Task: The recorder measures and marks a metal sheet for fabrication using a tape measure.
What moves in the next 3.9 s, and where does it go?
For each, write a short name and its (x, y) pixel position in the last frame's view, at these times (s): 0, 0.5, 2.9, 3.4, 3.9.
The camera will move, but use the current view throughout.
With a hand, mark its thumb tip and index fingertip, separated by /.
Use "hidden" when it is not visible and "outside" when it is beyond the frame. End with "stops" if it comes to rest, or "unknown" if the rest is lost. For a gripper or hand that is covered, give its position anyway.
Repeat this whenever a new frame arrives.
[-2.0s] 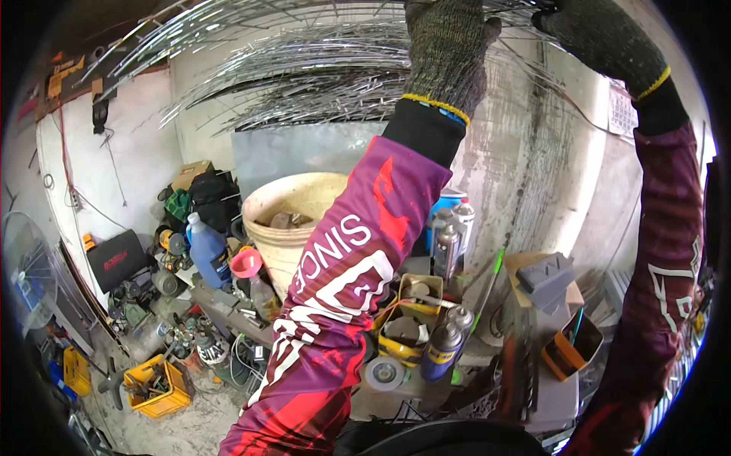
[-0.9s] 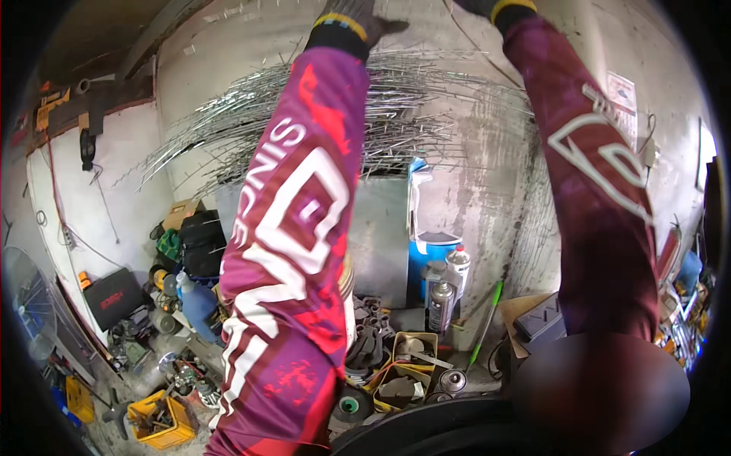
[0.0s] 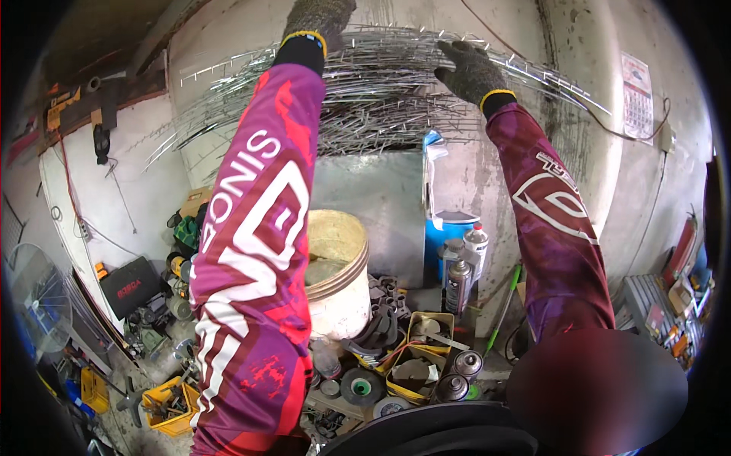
bundle of thin metal strips: (383, 46) (407, 45) hidden hidden hidden
left hand: (349, 30)/(345, 8) (371, 44)/(354, 20) (284, 355)/(289, 320) outside/(399, 436) outside
right hand: (439, 73)/(444, 42) (460, 63)/(461, 36) (458, 27)/(454, 19) (567, 298)/(565, 284) unknown

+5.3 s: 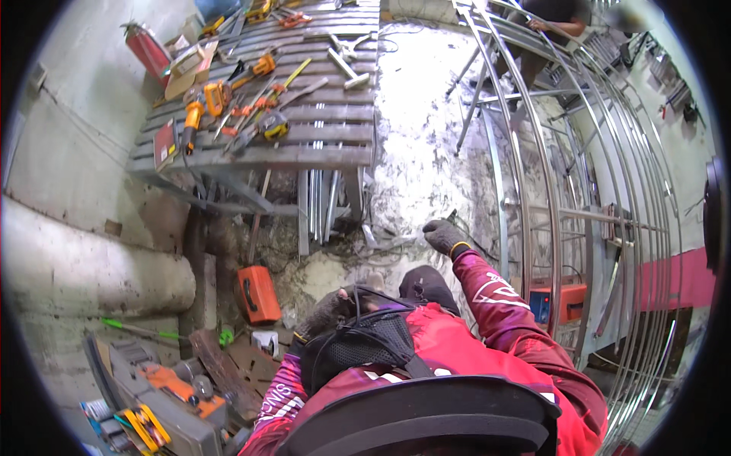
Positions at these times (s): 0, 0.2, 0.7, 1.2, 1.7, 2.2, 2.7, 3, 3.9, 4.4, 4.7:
right hand: (427, 234)/(425, 230) (421, 205)/(419, 204) (425, 123)/(422, 126) (405, 56)/(403, 60) (420, 29)/(419, 33) (443, 32)/(443, 35) (462, 17)/(463, 21) (457, 3)/(457, 6) outside outside outside

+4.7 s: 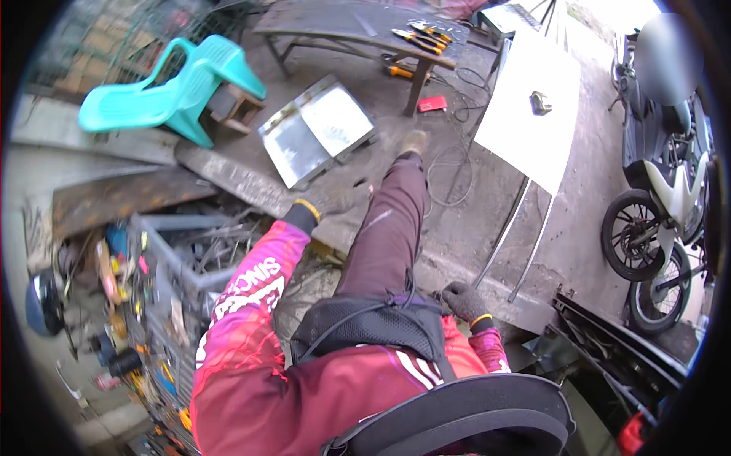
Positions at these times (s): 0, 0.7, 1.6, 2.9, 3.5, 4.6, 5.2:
bunch of orange-handled snips and pliers: (424, 38) (428, 54) (358, 136) (336, 143) stops
flat galvanized metal sheet: (532, 108) (532, 108) (532, 108) (536, 102) (484, 57) (403, 50) (353, 54)
black and yellow tape measure: (540, 103) (540, 103) (540, 103) (570, 136) (535, 68) (439, 39) (374, 41)
steel ruler: (363, 22) (363, 22) (363, 22) (363, 22) (363, 22) (330, 22) (308, 28)
left hand: (367, 190)/(364, 181) (411, 63)/(429, 45) (373, 152)/(355, 137) (482, 133)/(476, 142) (424, 108)/(421, 119) (341, 42)/(331, 31) (310, 70)/(292, 66)
right hand: (446, 292)/(447, 293) (479, 182)/(476, 187) (533, 177)/(533, 185) (570, 143)/(575, 148) (539, 79)/(544, 85) (437, 48)/(444, 49) (368, 38)/(379, 43)

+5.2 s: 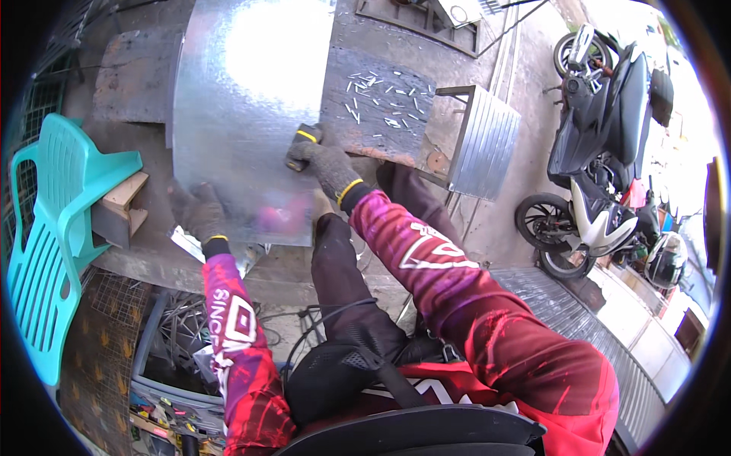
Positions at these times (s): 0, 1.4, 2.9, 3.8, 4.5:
flat galvanized metal sheet: (251, 108) (220, 86) stops
black and yellow tape measure: (303, 146) (445, 56) (441, 47) (436, 49) (441, 44)
small metal offcuts: (383, 100) (379, 97) (357, 70) (331, 59) (330, 60)
left hand: (208, 183)/(179, 179) (359, 113)/(326, 134) (416, 95)/(390, 75) (319, 101)/(287, 118) (354, 61)/(315, 71)
right hand: (295, 148)/(306, 133) (438, 48)/(429, 45) (439, 55)/(420, 38) (434, 55)/(415, 36) (436, 46)/(421, 32)

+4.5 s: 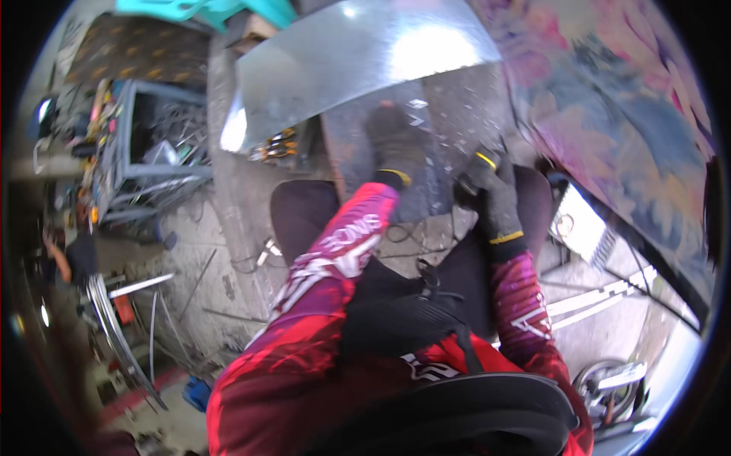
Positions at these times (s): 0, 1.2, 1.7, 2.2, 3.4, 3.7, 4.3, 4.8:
flat galvanized metal sheet: (365, 57) (363, 46) (355, 47) (332, 56) stops
black and yellow tape measure: (480, 171) (447, 146) (473, 77) (394, 180) (394, 244) (390, 257) (391, 231) (392, 238)
left hand: (426, 129)/(396, 102) (285, 129)/(280, 131) (270, 119)/(263, 114) (382, 177)/(387, 171) (297, 205)/(293, 182) (238, 205)/(236, 196) (257, 206)/(251, 195) (260, 207)/(253, 199)
right hand: (476, 170)/(484, 152) (438, 147)/(448, 147) (458, 99)/(465, 88) (390, 200)/(396, 159) (410, 263)/(392, 217) (416, 266)/(380, 223) (390, 232)/(385, 218) (396, 235)/(389, 223)

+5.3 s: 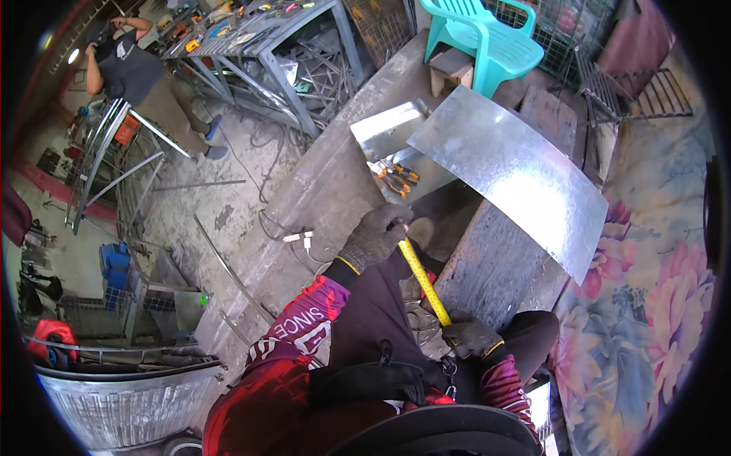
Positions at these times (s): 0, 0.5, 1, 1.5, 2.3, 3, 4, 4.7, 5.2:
flat galvanized metal sheet: (516, 177) (516, 177) (515, 173) (512, 181) (503, 186) stops
black and yellow tape measure: (453, 335) (488, 322) (486, 322) (485, 318) (485, 316) (484, 318) (481, 318) stops
left hand: (404, 228)/(406, 216) (408, 166)/(409, 169) (426, 140)/(405, 128) (403, 179)/(401, 173) (449, 249)/(447, 245) (448, 250)/(444, 247) stops
right hand: (445, 330)/(443, 329) (494, 298)/(491, 298) (495, 299)/(492, 298) (492, 298)/(488, 297) (492, 296)/(487, 294) (488, 297)/(488, 297) (487, 296)/(487, 296) (471, 319)/(477, 300) (472, 314)/(476, 299)

